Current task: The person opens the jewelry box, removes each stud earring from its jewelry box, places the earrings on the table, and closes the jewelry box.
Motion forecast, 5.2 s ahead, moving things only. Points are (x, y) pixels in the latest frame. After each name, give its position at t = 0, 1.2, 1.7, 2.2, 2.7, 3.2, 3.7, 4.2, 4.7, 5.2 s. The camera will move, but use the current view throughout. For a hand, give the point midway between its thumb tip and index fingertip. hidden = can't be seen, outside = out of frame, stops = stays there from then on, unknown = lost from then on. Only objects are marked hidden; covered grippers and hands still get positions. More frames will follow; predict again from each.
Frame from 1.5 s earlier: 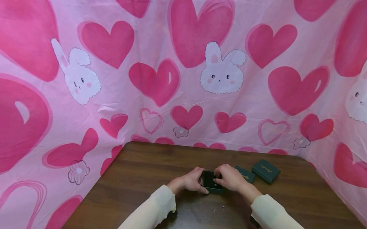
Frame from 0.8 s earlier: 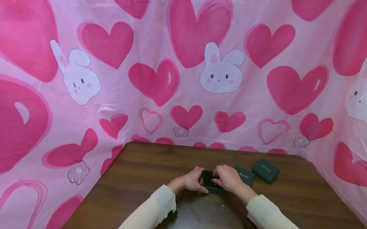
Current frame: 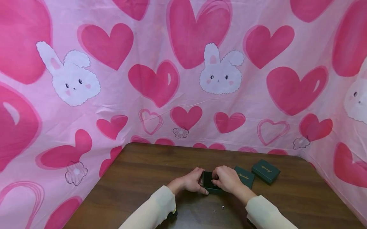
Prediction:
right hand: (213, 183) (214, 182) (214, 184) (214, 184) (214, 183) (215, 184) (217, 186) (217, 187) (218, 186) (221, 186)

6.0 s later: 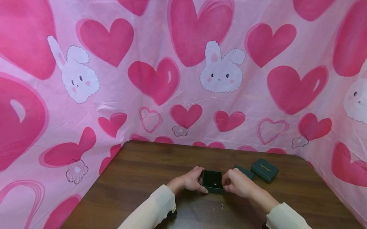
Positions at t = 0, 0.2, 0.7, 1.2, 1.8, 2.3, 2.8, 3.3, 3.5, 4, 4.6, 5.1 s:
right hand: (223, 190) (223, 192) (223, 192) (222, 196) (217, 206) (217, 204) (220, 197) (220, 190) (219, 188) (215, 187) stops

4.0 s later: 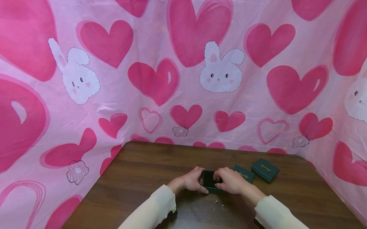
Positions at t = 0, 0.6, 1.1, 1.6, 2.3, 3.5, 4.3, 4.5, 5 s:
small silver stud earring: (216, 184) hidden hidden hidden hidden hidden hidden hidden (214, 202)
right hand: (215, 187) (215, 187) (215, 187) (216, 187) (219, 185) (225, 188) (225, 193) (223, 197) (214, 204)

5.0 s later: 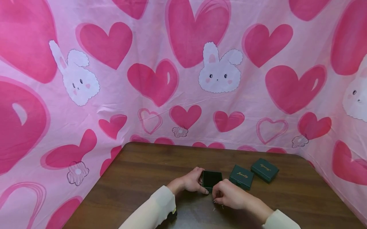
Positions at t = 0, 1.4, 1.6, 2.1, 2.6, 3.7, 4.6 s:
right hand: (214, 204) (220, 189) (222, 186) (229, 179) (236, 178) (238, 180) (234, 178)

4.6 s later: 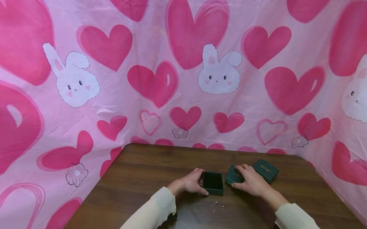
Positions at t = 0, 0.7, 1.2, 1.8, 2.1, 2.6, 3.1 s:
dark green jewelry box lid: (236, 176) (230, 178) (223, 183) (217, 182) (214, 182) (211, 180) (210, 179)
right hand: (234, 179) (226, 181) (220, 185) (214, 184) (211, 185) (208, 183) (208, 185)

